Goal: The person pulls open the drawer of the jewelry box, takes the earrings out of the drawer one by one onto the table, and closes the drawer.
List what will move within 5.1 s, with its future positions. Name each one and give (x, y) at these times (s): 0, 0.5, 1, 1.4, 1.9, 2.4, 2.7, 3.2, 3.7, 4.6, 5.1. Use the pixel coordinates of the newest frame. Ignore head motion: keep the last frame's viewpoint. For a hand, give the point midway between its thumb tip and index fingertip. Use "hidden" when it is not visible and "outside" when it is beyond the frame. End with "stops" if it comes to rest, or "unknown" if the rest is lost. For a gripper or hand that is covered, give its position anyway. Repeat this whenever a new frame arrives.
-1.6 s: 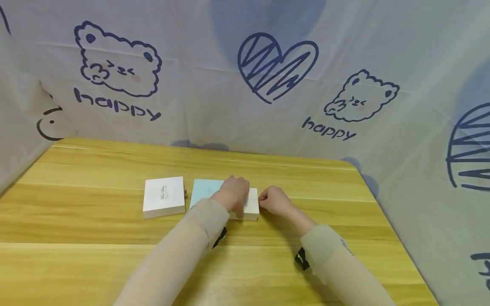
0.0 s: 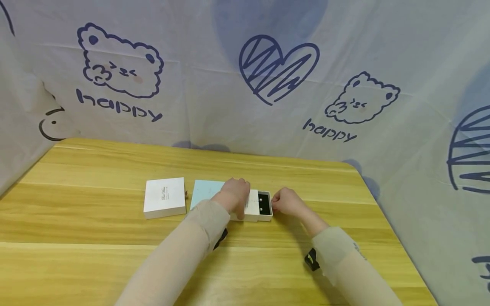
pearl stud earring: (260, 200) (260, 200) (260, 200) (260, 200) (260, 200) (265, 200) (265, 200) (277, 189) (289, 196) (289, 199) hidden
left hand: (243, 201) (245, 200) (257, 200) stops
right hand: (271, 204) (272, 204) (273, 205) (274, 205) (272, 193) (262, 198) (260, 198) (275, 189) (286, 192) (287, 194) (279, 188)

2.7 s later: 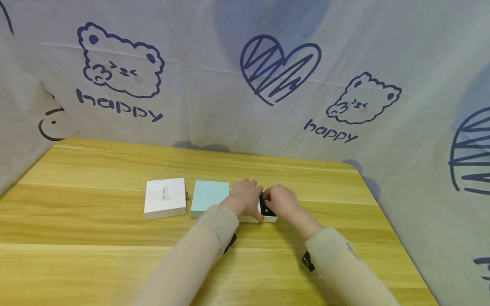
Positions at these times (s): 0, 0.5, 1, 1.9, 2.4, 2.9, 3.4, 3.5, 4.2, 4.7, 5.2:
pearl stud earring: (266, 201) (278, 190) (289, 197) (290, 199) hidden hidden hidden hidden hidden (291, 200) (291, 200)
pearl stud earring: (266, 211) (266, 211) (266, 211) (266, 211) (266, 211) (266, 211) (266, 209) (266, 209) (278, 199) (298, 199) (299, 202)
right hand: (261, 198) (276, 190) (287, 192) (287, 194) (280, 189) (265, 204) (263, 208) (264, 208) (276, 197) (295, 197) (296, 199)

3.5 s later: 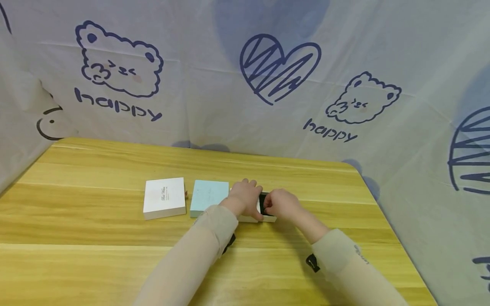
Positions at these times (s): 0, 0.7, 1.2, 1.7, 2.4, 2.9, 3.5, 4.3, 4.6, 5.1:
pearl stud earring: (266, 209) (278, 199) (297, 199) (299, 202) hidden hidden hidden hidden hidden hidden
left hand: (259, 203) (259, 202) (260, 202) (260, 201) (260, 201) (257, 201) (244, 204) (246, 202) stops
right hand: (263, 207) (276, 197) (295, 196) (295, 199) (278, 189) (268, 202) (269, 201) (265, 200) stops

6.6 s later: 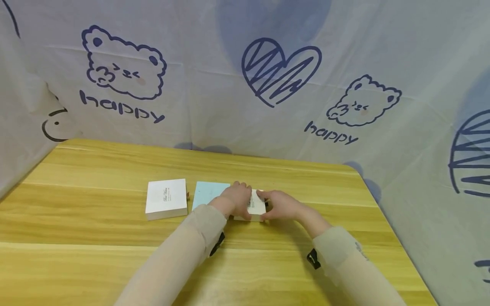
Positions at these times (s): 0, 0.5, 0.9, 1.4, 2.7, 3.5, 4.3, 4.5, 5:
small cream jewelry box: (253, 205) (255, 198) (256, 196) (256, 192) (257, 188) (256, 187) (256, 179) stops
light blue jewelry box: (211, 199) (211, 199) (211, 199) (211, 199) (211, 199) (212, 201) (217, 207) (217, 207) (222, 208)
left hand: (250, 200) (253, 196) (247, 192) (248, 190) (249, 186) (227, 194) (225, 203) (226, 203) (228, 206)
right hand: (256, 201) (259, 197) (260, 195) (260, 192) (262, 187) (262, 186) (258, 176) (252, 184) (240, 201)

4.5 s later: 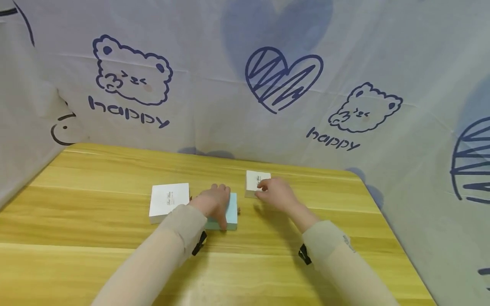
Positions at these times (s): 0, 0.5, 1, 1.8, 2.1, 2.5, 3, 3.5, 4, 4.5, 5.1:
light blue jewelry box: (219, 211) (225, 212) (225, 212) (225, 212) (226, 212) (228, 212) (232, 213) stops
left hand: (228, 207) (231, 210) (230, 210) (230, 211) (230, 210) (230, 212) (230, 211) (230, 212) (243, 209) stops
right hand: (255, 189) (242, 206) (241, 207) (241, 210) (245, 210) (253, 212) (259, 212) (261, 213) (264, 213) (265, 210) (250, 208)

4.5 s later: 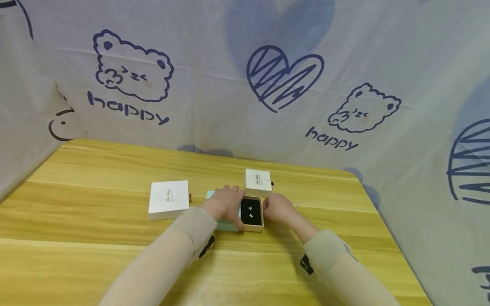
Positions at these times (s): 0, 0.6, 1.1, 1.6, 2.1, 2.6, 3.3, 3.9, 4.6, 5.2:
silver star earring: (250, 207) (250, 208) (249, 207) (248, 207) (260, 195) (276, 201) (276, 203) hidden hidden hidden
silver star earring: (250, 215) (250, 215) (250, 215) (250, 215) (250, 215) (250, 215) (250, 215) (250, 215) (251, 214) (258, 203)
right hand: (263, 208) (249, 206) (251, 205) (249, 204) (259, 194) (277, 197) (278, 198) (260, 203) (250, 214) (257, 202)

